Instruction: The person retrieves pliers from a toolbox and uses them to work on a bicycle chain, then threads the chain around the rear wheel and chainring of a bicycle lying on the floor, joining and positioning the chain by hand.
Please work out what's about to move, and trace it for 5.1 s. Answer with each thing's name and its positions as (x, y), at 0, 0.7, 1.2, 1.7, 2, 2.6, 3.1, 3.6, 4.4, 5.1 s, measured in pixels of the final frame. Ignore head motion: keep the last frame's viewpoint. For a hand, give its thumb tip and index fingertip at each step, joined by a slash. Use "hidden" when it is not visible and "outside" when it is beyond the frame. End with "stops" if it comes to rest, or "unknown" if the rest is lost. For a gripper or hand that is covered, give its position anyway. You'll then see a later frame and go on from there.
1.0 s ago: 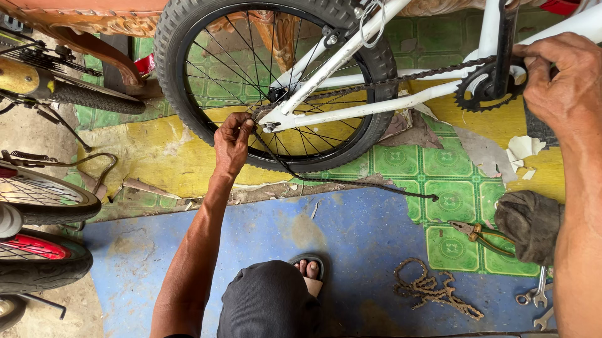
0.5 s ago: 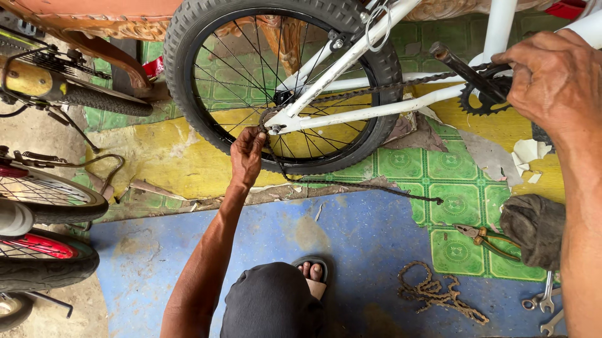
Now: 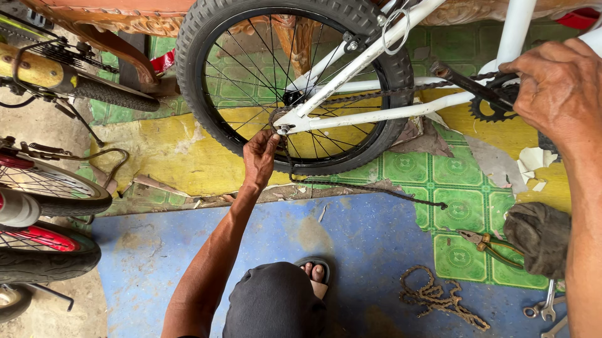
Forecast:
dark bicycle chain: (274, 118) (271, 117) (275, 116) (274, 113) (279, 114) (284, 116) (284, 116) (252, 98) (278, 103) (281, 107)
black crank with chainring and pedal: (499, 96) (499, 97) (500, 97) (497, 93) (509, 92) (517, 92) (518, 91) (513, 89) (522, 90) (526, 92)
left hand: (278, 133)/(280, 135) (261, 133)/(265, 116) (267, 135)/(268, 116) (271, 131)/(267, 113) (270, 133)/(273, 116) (278, 133)/(279, 117) (287, 129)/(281, 115) (249, 94)/(250, 95) (280, 105)/(281, 99) (276, 107)/(286, 101)
right hand: (534, 77)/(514, 73) (544, 80)/(520, 74) (533, 69)/(523, 61) (532, 64)/(519, 63) (546, 63)/(531, 60) (558, 68)/(540, 68) (558, 69)/(542, 66) (553, 64)/(541, 62) (568, 96)/(560, 100) (575, 94)/(565, 93)

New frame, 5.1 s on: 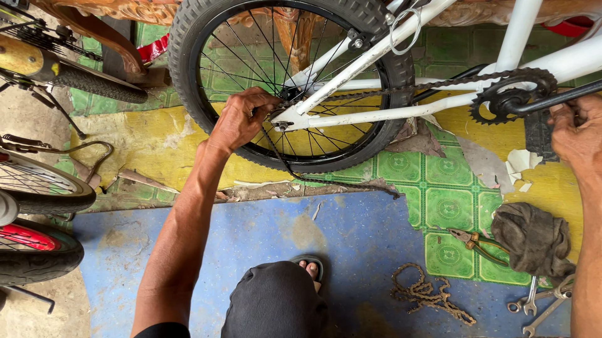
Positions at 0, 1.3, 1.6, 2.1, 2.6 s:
left hand: (270, 107)/(280, 101) (264, 111)/(281, 98) (266, 109)/(278, 95) (264, 109)/(265, 98) (262, 114)/(261, 106)

